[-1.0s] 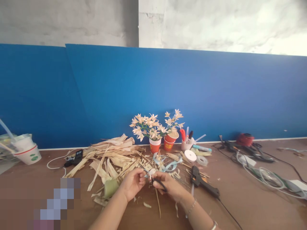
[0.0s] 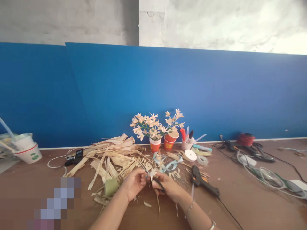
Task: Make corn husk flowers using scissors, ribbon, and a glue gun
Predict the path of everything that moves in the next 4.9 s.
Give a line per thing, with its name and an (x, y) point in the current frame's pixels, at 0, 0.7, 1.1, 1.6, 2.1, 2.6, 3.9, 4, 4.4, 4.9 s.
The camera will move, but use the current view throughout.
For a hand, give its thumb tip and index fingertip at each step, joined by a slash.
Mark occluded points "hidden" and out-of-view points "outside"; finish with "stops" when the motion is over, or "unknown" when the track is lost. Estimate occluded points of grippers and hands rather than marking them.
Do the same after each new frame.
left hand: (145, 171)/(142, 174) (145, 171)/(142, 174) (144, 170)/(142, 173) (145, 170)/(142, 172) (144, 171)/(141, 174) (144, 170)/(142, 168) (141, 169)/(140, 166) (141, 169)/(140, 165) (141, 171)/(142, 166) (143, 172)/(144, 169)

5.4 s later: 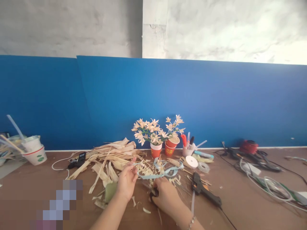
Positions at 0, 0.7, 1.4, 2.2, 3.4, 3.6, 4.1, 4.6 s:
black-handled scissors: (153, 192) (154, 199) stops
black hot glue gun: (201, 188) (201, 188) (201, 188) (201, 188) (201, 188) (201, 188) (199, 182) (168, 184)
light blue ribbon: (163, 174) (173, 170) (170, 170) (171, 170) (165, 173) (165, 173) (165, 173) (167, 170)
left hand: (135, 167)/(132, 164) (149, 175)/(146, 176) (150, 180)/(152, 180) (149, 182)/(151, 181) (152, 180)/(149, 178) (152, 179)/(150, 179) stops
right hand: (157, 196)/(156, 190) (157, 175)/(157, 175) (153, 182)/(155, 178) (154, 178)/(154, 176) (163, 186)/(158, 186) (171, 180)/(167, 179) (205, 187)/(203, 180) (164, 186)/(166, 190)

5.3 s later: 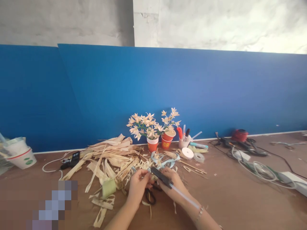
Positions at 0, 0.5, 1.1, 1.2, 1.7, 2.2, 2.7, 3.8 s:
black hot glue gun: (164, 178) (164, 178) (164, 179) (164, 179) (163, 179) (164, 179) (164, 180) (200, 178)
right hand: (160, 180)/(159, 185) (160, 179)/(160, 185) (160, 180)/(160, 186) (160, 181)/(160, 185) (160, 181)/(162, 185) (161, 182)/(162, 185) (160, 183)/(162, 187) (179, 175)/(172, 172)

